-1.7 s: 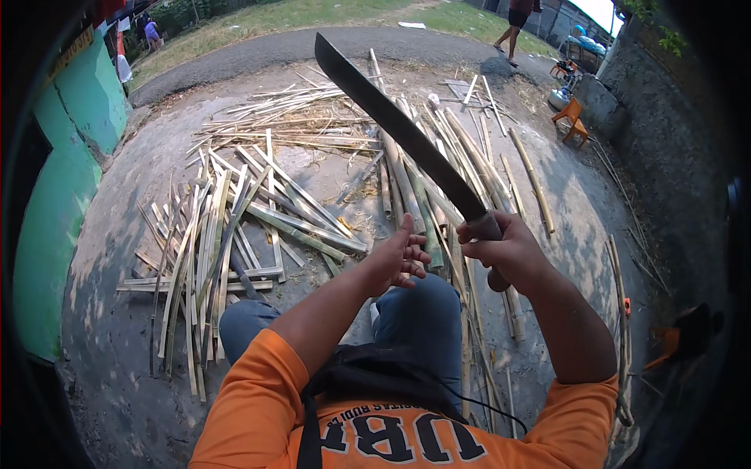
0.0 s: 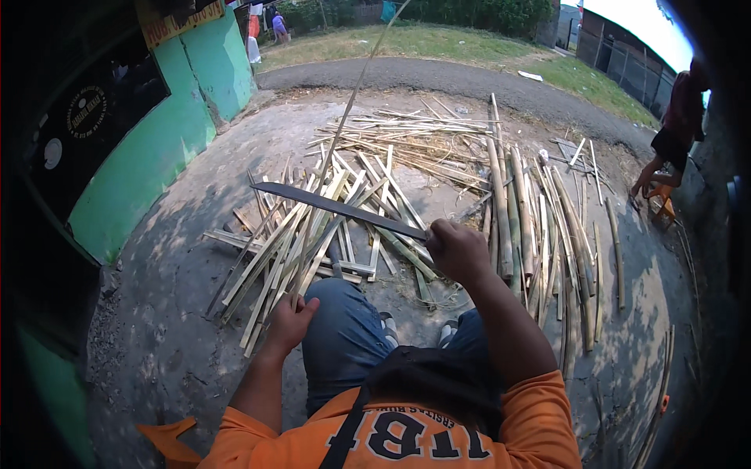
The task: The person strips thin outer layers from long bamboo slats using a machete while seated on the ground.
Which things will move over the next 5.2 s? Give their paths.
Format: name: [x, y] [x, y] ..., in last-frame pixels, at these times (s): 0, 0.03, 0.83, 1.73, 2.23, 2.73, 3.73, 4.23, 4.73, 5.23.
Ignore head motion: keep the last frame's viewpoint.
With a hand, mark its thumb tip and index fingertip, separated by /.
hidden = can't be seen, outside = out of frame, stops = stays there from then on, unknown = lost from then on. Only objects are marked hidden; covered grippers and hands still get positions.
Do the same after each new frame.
machete with dark handle: [350, 212] [349, 212] [345, 242] [344, 254] [349, 253] [341, 254] [339, 264] [348, 247] [358, 229] [366, 213]
long thin bamboo slat: [334, 143] [341, 144] [390, 185] [414, 196] [418, 193] [411, 191] [414, 194] stops
left hand: [318, 297]/[303, 307] [320, 297]/[305, 307] [355, 299]/[334, 305] [372, 302]/[348, 305] [371, 298]/[346, 299] [372, 297]/[345, 299] [375, 296]/[350, 296] [372, 295]/[347, 297] [368, 298]/[344, 301] [366, 305]/[344, 307]
right hand: [433, 236]/[439, 234] [428, 240]/[436, 238] [420, 251]/[428, 252] [417, 252]/[426, 255] [421, 253]/[430, 254] [418, 253]/[426, 256] [416, 257]/[426, 260] [426, 246]/[434, 251] [433, 243]/[441, 246] [440, 238]/[445, 241]

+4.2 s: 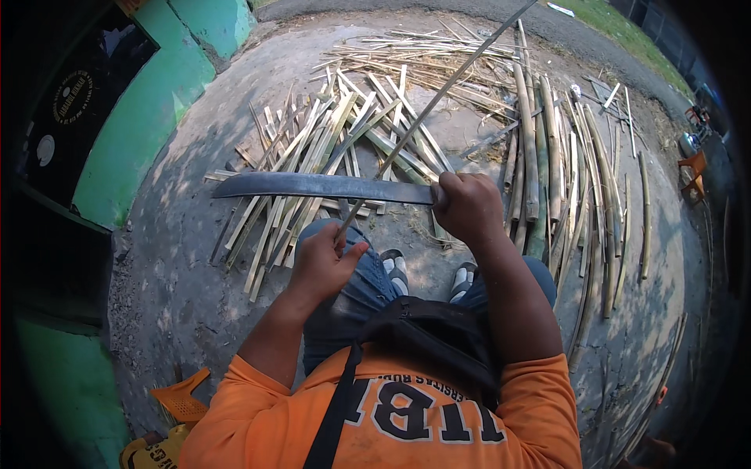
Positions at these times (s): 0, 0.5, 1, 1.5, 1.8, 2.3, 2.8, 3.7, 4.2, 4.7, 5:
machete with dark handle: [338, 186] [350, 163] [361, 143] [337, 206] [340, 202] [341, 190] [335, 195] [349, 162] [327, 209] [326, 214] [339, 191]
long thin bamboo slat: [422, 116] [420, 119] [420, 122] [421, 126] [418, 126] [419, 122] [416, 124] [417, 127] [401, 135] [408, 132] [409, 130]
left hand: [368, 245]/[339, 247] [364, 248]/[336, 251] [362, 256]/[337, 258] [373, 269]/[344, 265] [368, 266]/[342, 263] [368, 260]/[342, 259] [368, 262]/[341, 263] [355, 269]/[329, 270] [366, 295]/[339, 278] [381, 271]/[357, 263] [377, 263]/[353, 258]
right hand: [437, 186]/[447, 191] [447, 182]/[457, 186] [455, 176]/[461, 179] [436, 191]/[446, 194] [434, 193]/[446, 196] [434, 190]/[445, 194] [431, 190]/[444, 195] [449, 180]/[460, 187] [428, 197]/[437, 198] [421, 205]/[434, 205] [435, 194]/[445, 199]

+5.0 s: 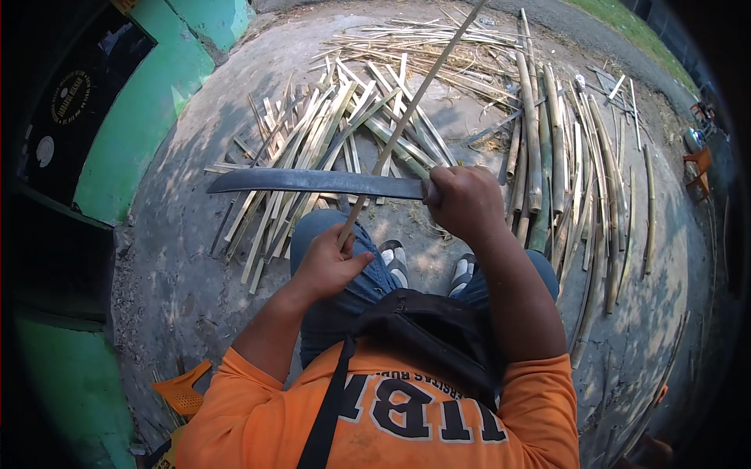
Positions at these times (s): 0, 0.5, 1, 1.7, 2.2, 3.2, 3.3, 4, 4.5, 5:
machete with dark handle: [332, 182] [327, 178] [381, 107] [506, 57] [531, 63] [349, 156] [338, 191] [347, 166] [355, 170] [368, 142]
long thin bamboo slat: [405, 118] [409, 115] [411, 116] [319, 90] [323, 73] [436, 83] [437, 87] [406, 102] [410, 107] [416, 111]
left hand: [373, 255]/[348, 250] [365, 253]/[341, 250] [352, 266]/[327, 262] [335, 268]/[306, 258] [335, 257]/[313, 248] [375, 263]/[357, 244] [376, 267]/[357, 247] [371, 266]/[353, 243] [375, 266]/[358, 243] [375, 267]/[359, 244]
right hand: [432, 184]/[443, 189] [427, 183]/[438, 187] [470, 159]/[480, 164] [493, 146]/[506, 166] [499, 140]/[502, 162] [444, 179]/[449, 177] [436, 182]/[444, 182] [437, 179]/[447, 180] [446, 174]/[455, 177] [455, 169]/[463, 173]

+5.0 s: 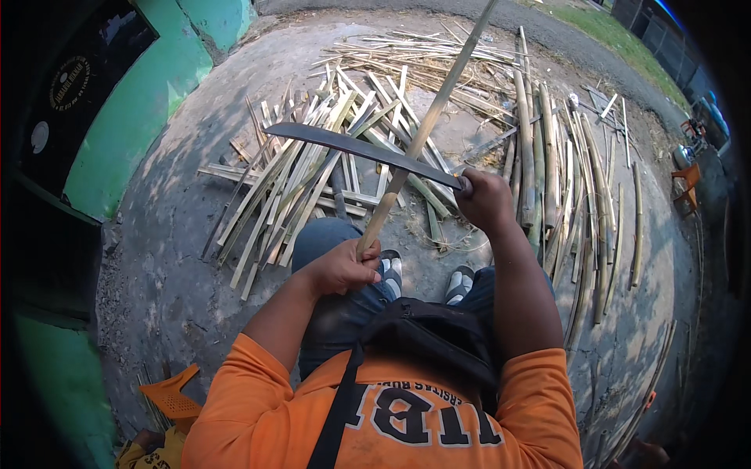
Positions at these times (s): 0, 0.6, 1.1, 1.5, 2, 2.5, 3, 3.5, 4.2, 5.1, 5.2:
machete with dark handle: [375, 152] [385, 149] [371, 184] [373, 189] [360, 185] [348, 204] [340, 202] [333, 207] [363, 163] [347, 200] [358, 185]
long thin bamboo slat: [427, 124] [421, 119] [423, 122] [427, 123] [448, 118] [446, 114] [435, 114] [434, 119] [435, 114] [454, 115] [457, 113]
left hand: [381, 276]/[366, 253] [380, 274]/[363, 251] [390, 265]/[372, 251] [390, 265]/[371, 253] [371, 244]/[357, 239] [371, 243]/[359, 237] stops
right hand: [459, 182]/[467, 186] [468, 177]/[475, 183] [457, 196]/[465, 199] [458, 198]/[467, 202] [453, 195]/[461, 199] [438, 200]/[448, 203] [429, 204]/[441, 205] [425, 202]/[436, 206] [451, 185]/[457, 190] [438, 197]/[448, 200] [447, 192]/[456, 195]

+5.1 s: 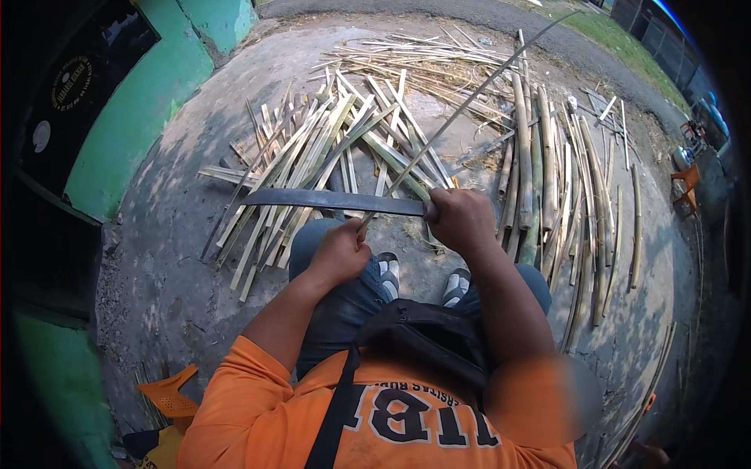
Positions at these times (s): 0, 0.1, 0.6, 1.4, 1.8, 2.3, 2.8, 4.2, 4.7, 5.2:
machete with dark handle: [345, 202] [357, 187] [370, 167] [362, 182] [516, 98] [555, 129] [538, 136] [568, 133] [579, 297] [537, 349]
long thin bamboo slat: [452, 118] [455, 116] [452, 116] [461, 121] [437, 103] [455, 107] [461, 176] hidden hidden hidden
left hand: [366, 241]/[360, 234] [367, 240]/[359, 234] [365, 242]/[359, 237] [366, 244]/[361, 237] [366, 243]/[351, 236] [356, 269]/[340, 268] [329, 316]/[312, 317] [275, 320]/[274, 324] [276, 327]/[273, 327] unknown
right hand: [436, 199]/[445, 202] [444, 194]/[453, 197] [453, 190]/[462, 195] [458, 189]/[465, 195] [506, 161]/[509, 169] [518, 149]/[509, 155] [501, 150]/[487, 154] [534, 160]/[526, 166] [555, 327]/[553, 336] [516, 372]/[518, 378]

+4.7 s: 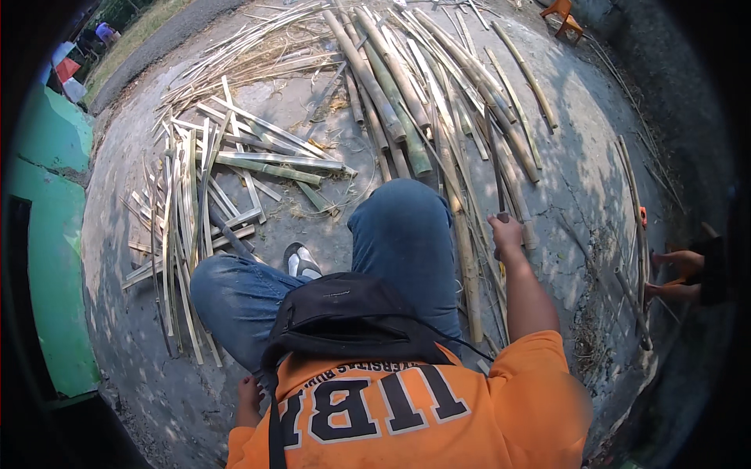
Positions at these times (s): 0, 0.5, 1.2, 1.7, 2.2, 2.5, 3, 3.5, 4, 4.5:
machete with dark handle: [495, 170] [492, 238] [467, 237] [453, 245] [489, 222] [489, 226] [470, 226] [468, 223] [468, 227] [481, 200]
narrow pale bamboo slat: [437, 158] [437, 158] [466, 197] [420, 203] [438, 189] [455, 196] stops
right hand: [489, 211]/[494, 220] [486, 271]/[493, 274] [476, 274]/[480, 272] [462, 279]/[469, 279] [480, 259]/[483, 263] [471, 256]/[475, 263] [466, 255]/[475, 262] [466, 255]/[476, 259] [470, 258]/[478, 261] [482, 233]/[491, 234]

